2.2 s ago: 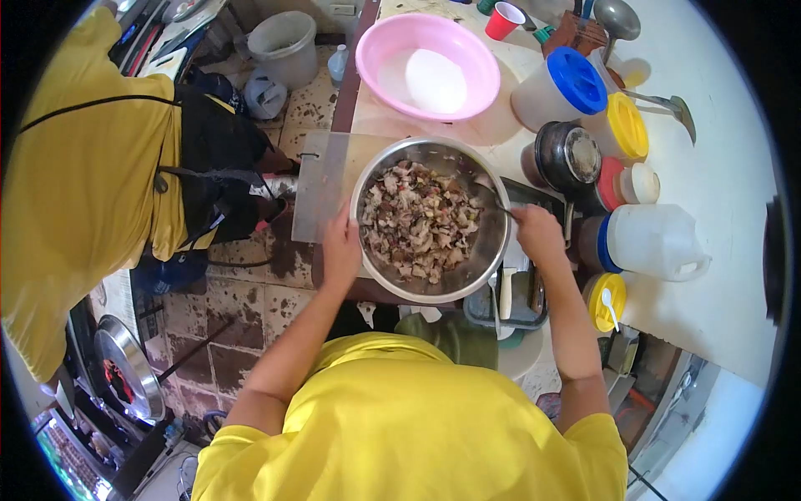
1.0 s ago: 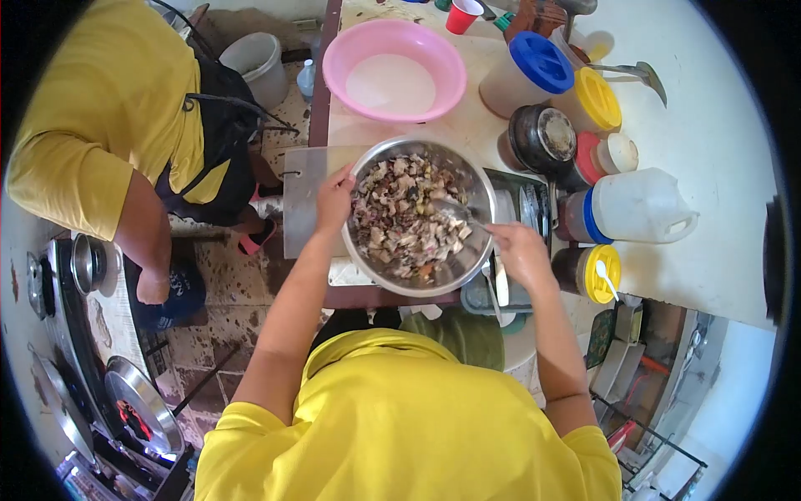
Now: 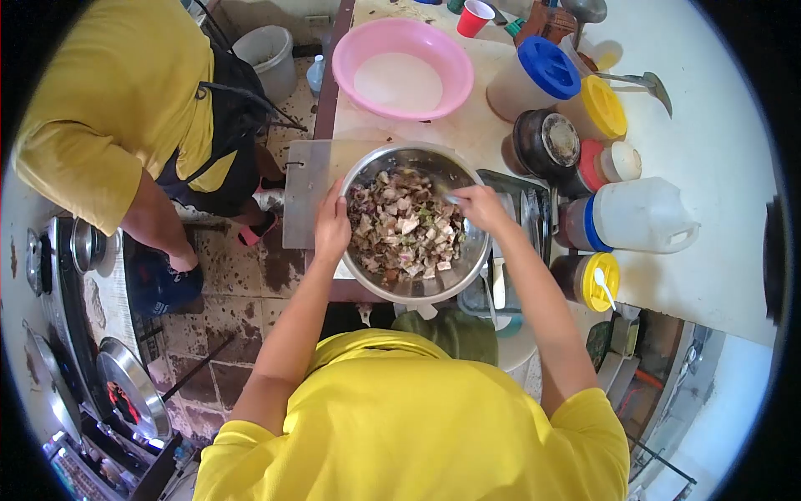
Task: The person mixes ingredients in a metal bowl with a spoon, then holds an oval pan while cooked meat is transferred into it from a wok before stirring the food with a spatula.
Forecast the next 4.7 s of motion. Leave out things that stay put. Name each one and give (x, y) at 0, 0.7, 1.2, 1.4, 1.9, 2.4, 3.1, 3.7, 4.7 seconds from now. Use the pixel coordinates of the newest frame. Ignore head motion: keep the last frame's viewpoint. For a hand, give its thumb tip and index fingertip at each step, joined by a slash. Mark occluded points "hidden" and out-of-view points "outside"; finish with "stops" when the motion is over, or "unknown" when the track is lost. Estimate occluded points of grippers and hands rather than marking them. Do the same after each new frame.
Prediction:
metal spoon: (448, 198) (435, 240) (455, 235) (418, 284) (411, 238) (369, 221) (433, 218) (433, 227) (424, 187)
left hand: (342, 197)/(342, 178) (347, 178)/(347, 167) (345, 182)/(347, 177) (346, 188)/(347, 194) (345, 190)/(345, 202) (347, 191)/(354, 202) (344, 196)/(347, 198) (345, 194)/(344, 181) (349, 171)/(350, 157)
right hand: (459, 204)/(451, 191) (469, 282)/(458, 258) (486, 269)/(484, 260) (458, 306)/(453, 297) (435, 275)/(438, 270) (377, 250)/(381, 246) (448, 251)/(441, 253) (464, 254)/(463, 257) (453, 197)/(435, 188)

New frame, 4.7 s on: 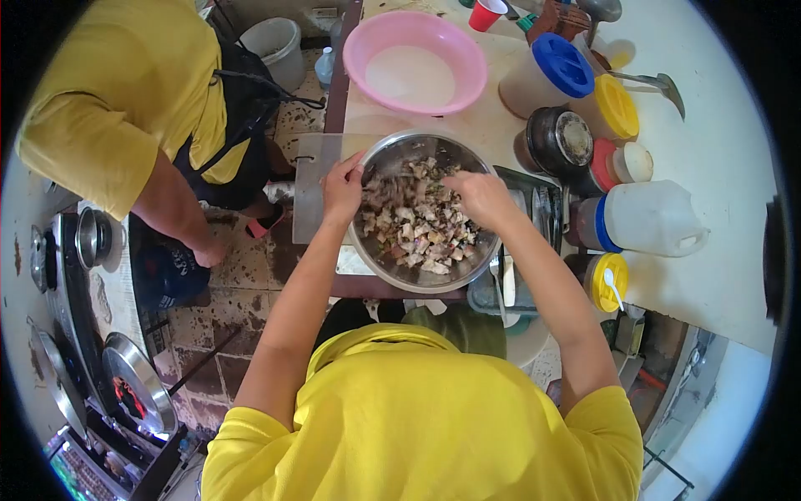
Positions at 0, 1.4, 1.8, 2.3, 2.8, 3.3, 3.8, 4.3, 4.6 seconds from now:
metal spoon: (438, 184) (444, 207) (457, 180) (441, 224) (444, 241) (444, 232) (394, 236) (376, 219) (432, 217)
right hand: (467, 195)/(449, 185) (477, 238)/(469, 223) (483, 195)/(477, 191) (483, 255)/(469, 238) (468, 272)/(462, 254) (467, 262)/(462, 251) (411, 263)/(409, 256) (397, 260)/(392, 240) (458, 264)/(453, 243)

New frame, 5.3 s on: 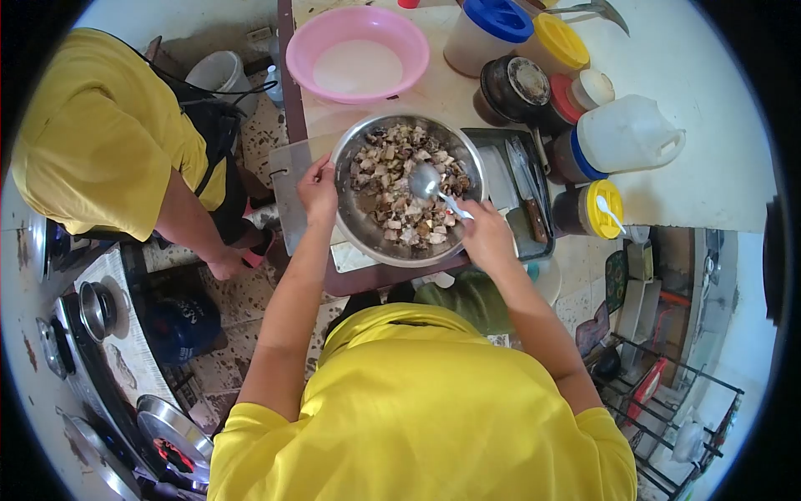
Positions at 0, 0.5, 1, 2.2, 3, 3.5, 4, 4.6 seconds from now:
metal spoon: (434, 190) (407, 205) (421, 178) (385, 168) (385, 171) (405, 170) (442, 141) (448, 184)
left hand: (329, 163)/(328, 154) (330, 163)/(329, 156) (332, 167)/(330, 166) (329, 167)/(327, 165) (333, 166)/(328, 164) (328, 168)/(333, 171) (331, 165)/(326, 161) (333, 163)/(331, 150)
right hand: (470, 226)/(462, 203) (443, 225)/(435, 212) (466, 196)/(460, 181) (417, 193)/(411, 184) (413, 196)/(412, 190) (426, 179)/(422, 173) (465, 166)/(461, 156) (459, 187)/(458, 184)

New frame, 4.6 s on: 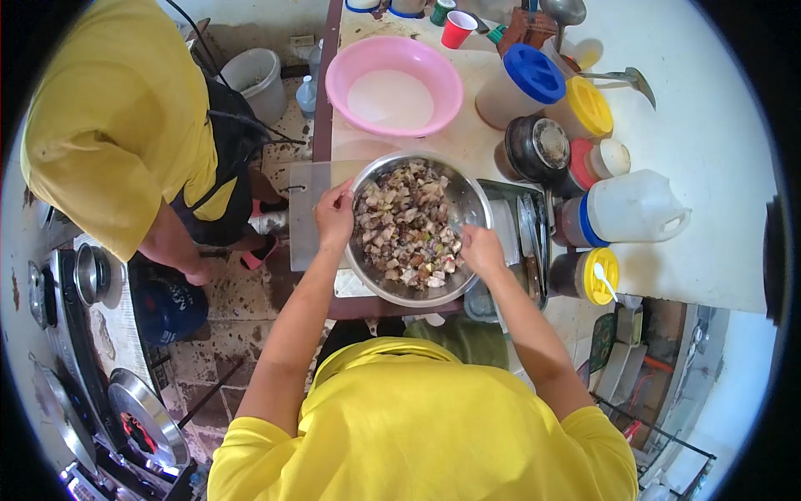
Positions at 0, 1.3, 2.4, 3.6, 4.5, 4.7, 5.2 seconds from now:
metal spoon: (456, 233) (431, 210) (436, 233) (468, 215) (443, 232) (470, 248) (418, 261)
right hand: (466, 238)/(464, 235) (448, 215)/(442, 208) (457, 269)/(453, 254) (486, 229)/(486, 224) (475, 232)/(478, 234) (494, 250)/(494, 250) (429, 269)/(432, 266)

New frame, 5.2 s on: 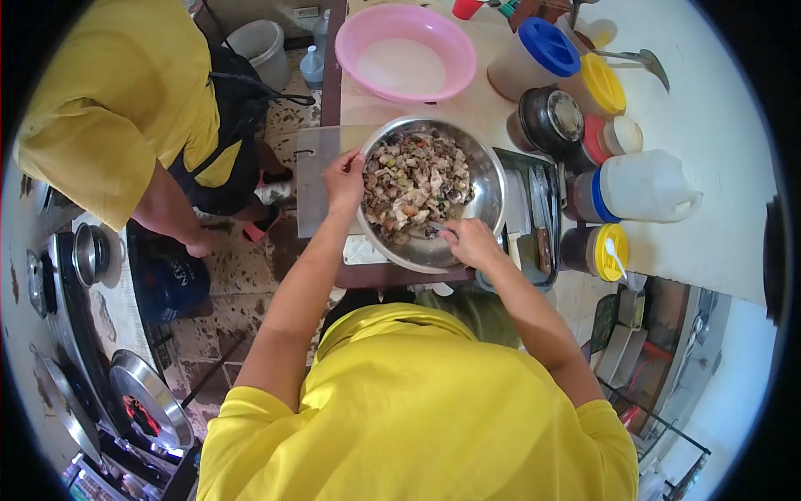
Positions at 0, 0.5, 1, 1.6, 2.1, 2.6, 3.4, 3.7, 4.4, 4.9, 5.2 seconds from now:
metal spoon: (433, 225) (453, 192) (388, 211) (426, 200) (390, 198) (457, 202) (476, 200) (452, 148) (450, 156) (447, 142) (437, 163)
right hand: (445, 234)/(447, 231) (493, 212)/(491, 214) (413, 241)/(414, 236) (441, 238)/(438, 239) (406, 232)/(407, 227) (479, 244)/(474, 238) (503, 229)/(504, 229) (484, 184)/(474, 170) (476, 182)/(469, 164) (484, 162)/(471, 149) (494, 177)/(473, 168)

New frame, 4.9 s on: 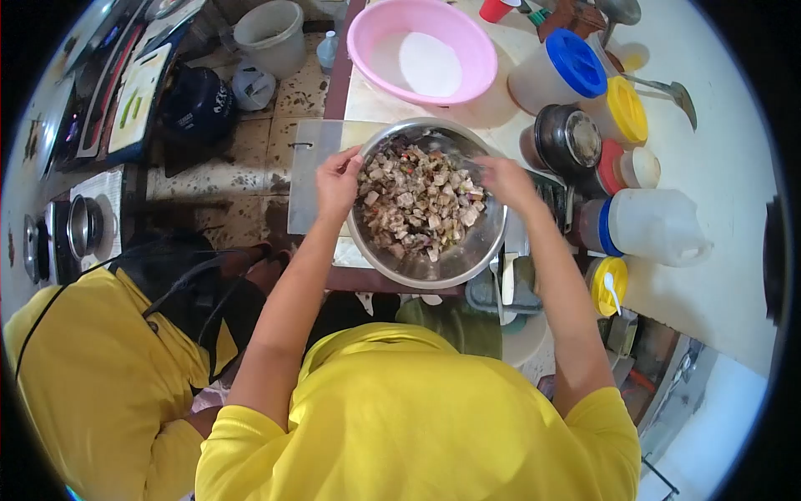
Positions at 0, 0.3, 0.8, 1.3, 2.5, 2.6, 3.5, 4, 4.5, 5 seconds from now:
metal spoon: (453, 152) (437, 175) (439, 170) (444, 225) (471, 264) (457, 266) (459, 272) (433, 281) (422, 275) (414, 265)
white plastic spoon: (612, 289) (612, 289) (612, 289) (612, 289) (612, 289) (612, 289) (612, 277) (516, 240) (470, 224) (479, 229)
left hand: (359, 159)/(360, 147) (359, 157)/(359, 146) (359, 158)/(359, 147) (359, 158)/(360, 149) (359, 157)/(359, 148) (357, 156)/(357, 146) (480, 304)/(491, 294) (419, 292)/(428, 280) (408, 284)/(416, 274) (405, 267)/(412, 257)
right hand: (490, 178)/(478, 163) (496, 199)/(475, 186) (456, 177)/(448, 169) (487, 267)/(473, 245) (495, 300)/(487, 286) (477, 297)/(470, 283) (618, 300)/(620, 294) (541, 251)/(535, 246) (490, 221)/(493, 218) (500, 220)/(498, 221)

